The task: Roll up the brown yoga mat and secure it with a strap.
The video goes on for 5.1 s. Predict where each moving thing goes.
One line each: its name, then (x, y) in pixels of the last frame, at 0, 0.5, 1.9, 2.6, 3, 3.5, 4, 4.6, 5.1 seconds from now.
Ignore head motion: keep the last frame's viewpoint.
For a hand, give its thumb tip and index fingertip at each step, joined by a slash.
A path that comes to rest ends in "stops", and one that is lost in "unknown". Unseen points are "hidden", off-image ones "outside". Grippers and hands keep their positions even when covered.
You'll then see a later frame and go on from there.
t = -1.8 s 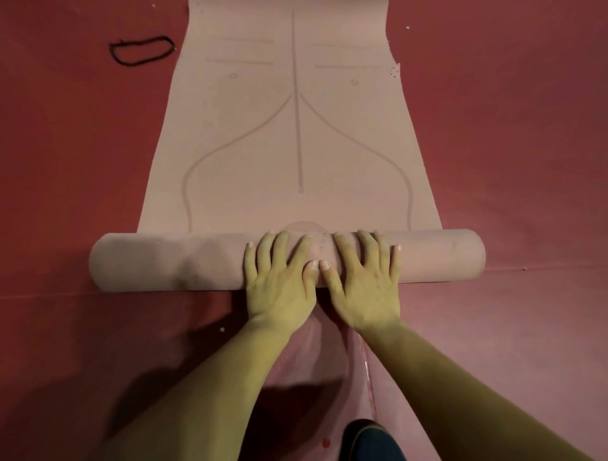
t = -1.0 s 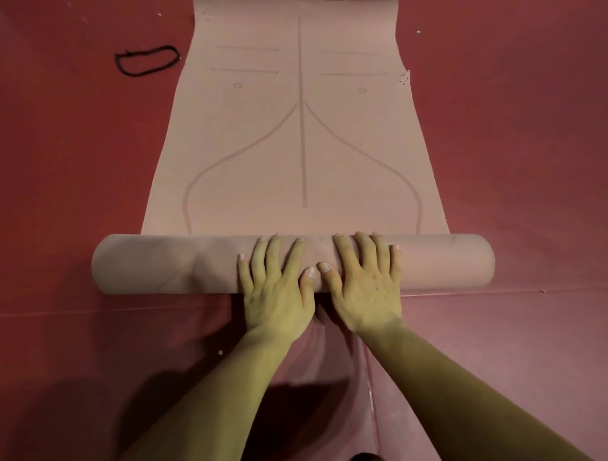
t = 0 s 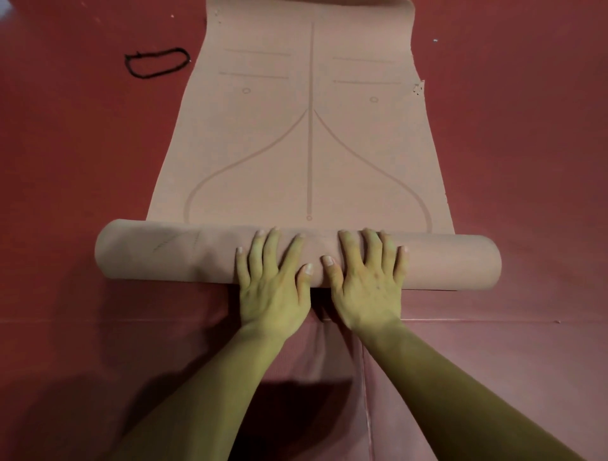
pinkish-brown yoga mat: (304, 174) (305, 168) (309, 150) (311, 132) (308, 124) (304, 109) (288, 100) (294, 91) (295, 83)
left hand: (303, 266)/(292, 237) (304, 257)/(294, 226) (311, 216)/(300, 190) (315, 201)/(304, 176) (314, 184)/(306, 165) (314, 170)/(308, 152) (311, 152)/(307, 138) (306, 135)/(304, 126) (305, 121)/(301, 123)
right hand: (330, 256)/(344, 234) (326, 251)/(343, 225) (334, 216)/(344, 195) (339, 190)/(344, 177) (340, 184)/(342, 171) (340, 169)/(345, 158) (333, 151)/(341, 143) (328, 128)/(334, 127) (325, 124)/(334, 121)

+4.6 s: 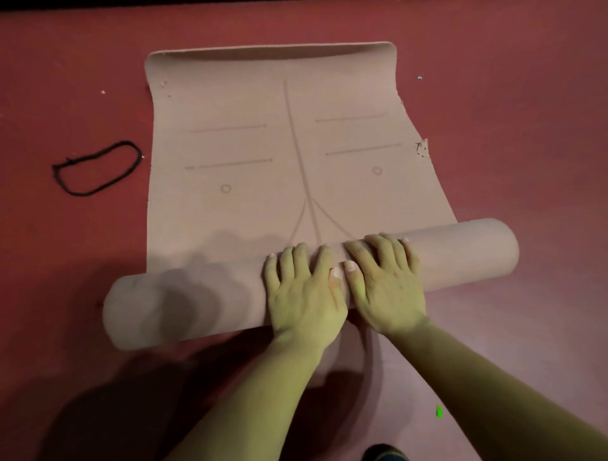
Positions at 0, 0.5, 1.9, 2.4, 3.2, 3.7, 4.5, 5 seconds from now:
pinkish-brown yoga mat: (299, 211) (299, 201) (295, 181) (298, 174) (297, 160) (298, 148) (302, 126) (297, 122)
left hand: (330, 274)/(320, 251) (324, 254)/(314, 247) (314, 221)/(297, 212) (309, 215)/(297, 202) (308, 205)/(291, 191) (308, 193)/(295, 178) (306, 162)/(294, 152) (307, 153)/(297, 145)
right hand: (355, 260)/(356, 245) (351, 256)/(355, 238) (336, 217)/(344, 204) (337, 217)/(347, 198) (331, 193)/(340, 177) (329, 179)/(337, 166) (331, 155)/(340, 139) (332, 143)/(337, 137)

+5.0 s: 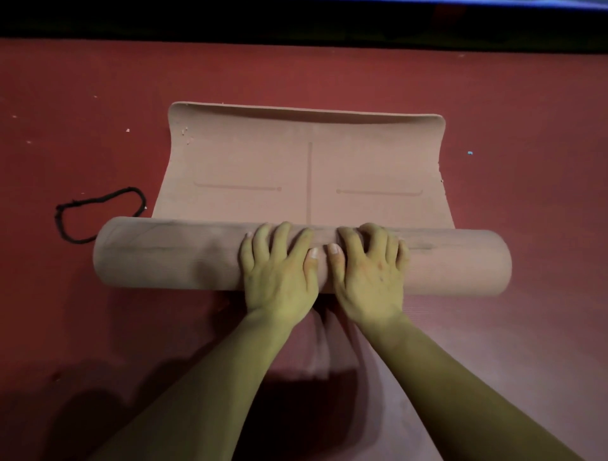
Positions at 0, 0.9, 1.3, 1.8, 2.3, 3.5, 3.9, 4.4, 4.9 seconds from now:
pinkish-brown yoga mat: (304, 211) (309, 195) (307, 193) (317, 183) (316, 175) (318, 160) (320, 153) (319, 143) (321, 145)
left hand: (307, 251)/(300, 234) (311, 234)/(304, 208) (314, 226)/(306, 206) (317, 210)/(306, 193) (310, 197)/(302, 179) (308, 182)/(305, 158) (306, 166)/(302, 157) (308, 151)/(299, 143) (313, 134)/(304, 127)
right hand: (339, 244)/(349, 232) (340, 236)/(356, 217) (337, 223)/(353, 198) (335, 211)/(352, 186) (337, 194)/(352, 173) (331, 169)/(341, 158) (328, 164)/(337, 150) (327, 140)/(333, 133) (335, 124)/(344, 117)

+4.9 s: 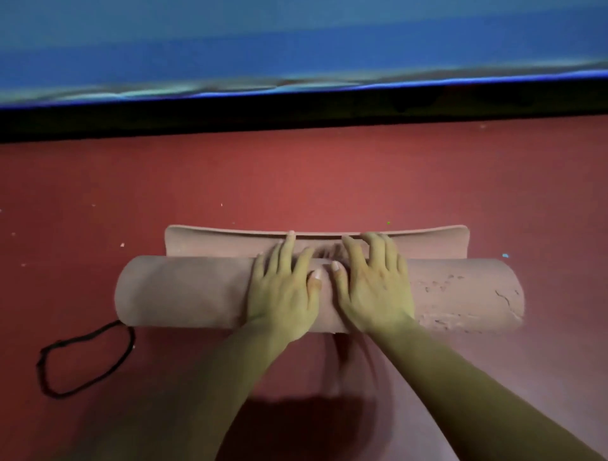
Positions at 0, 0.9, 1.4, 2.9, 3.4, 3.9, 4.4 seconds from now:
pinkish-brown yoga mat: (325, 280) (321, 272) (322, 296) (292, 292) (317, 298) (323, 308) (268, 302)
left hand: (315, 274)/(305, 251) (320, 240)/(317, 212) (324, 273)/(312, 249) (381, 303)/(361, 268) (259, 301)/(251, 250) (217, 283)/(212, 268) (130, 305)/(127, 278)
right hand: (340, 261)/(351, 241) (333, 232)/(336, 211) (337, 265)/(349, 271) (403, 278)/(410, 273) (382, 271)/(401, 281) (219, 288)/(245, 276) (149, 296)/(171, 274)

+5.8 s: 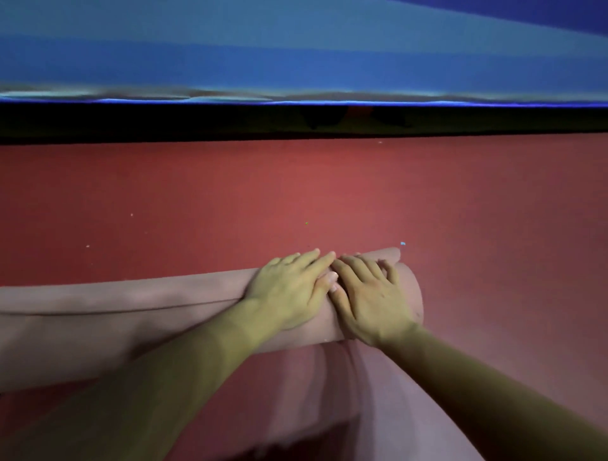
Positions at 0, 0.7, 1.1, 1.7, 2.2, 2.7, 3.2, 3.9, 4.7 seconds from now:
pinkish-brown yoga mat: (204, 309) (290, 319) (304, 319) (277, 253) hidden hidden hidden hidden hidden
left hand: (334, 274)/(334, 248) (388, 254)/(383, 250) (396, 256)/(381, 259) (366, 162)/(360, 138) unknown
right hand: (333, 282)/(335, 265) (385, 272)/(413, 262) (400, 291)/(415, 277) (392, 177)/(410, 192) unknown

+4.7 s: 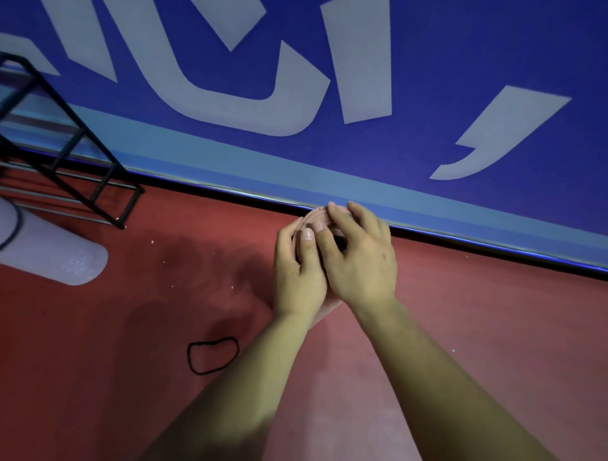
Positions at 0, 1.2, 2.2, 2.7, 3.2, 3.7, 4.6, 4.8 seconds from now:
pinkish-brown yoga mat: (329, 285) (332, 280) (322, 292) (316, 259) (313, 270) (309, 282) (296, 303) (303, 306)
left hand: (304, 231)/(308, 220) (314, 229)/(312, 216) (299, 233)/(309, 235) (299, 239)/(305, 242) (304, 229)/(307, 233) (304, 233)/(329, 239) (292, 235)/(311, 233) (297, 235)/(311, 228)
right hand: (321, 226)/(329, 204) (348, 229)/(347, 212) (321, 231)/(328, 209) (313, 241)/(320, 219) (316, 236)/(324, 216) (311, 247)/(333, 227) (302, 264)/(327, 242) (309, 264)/(332, 243)

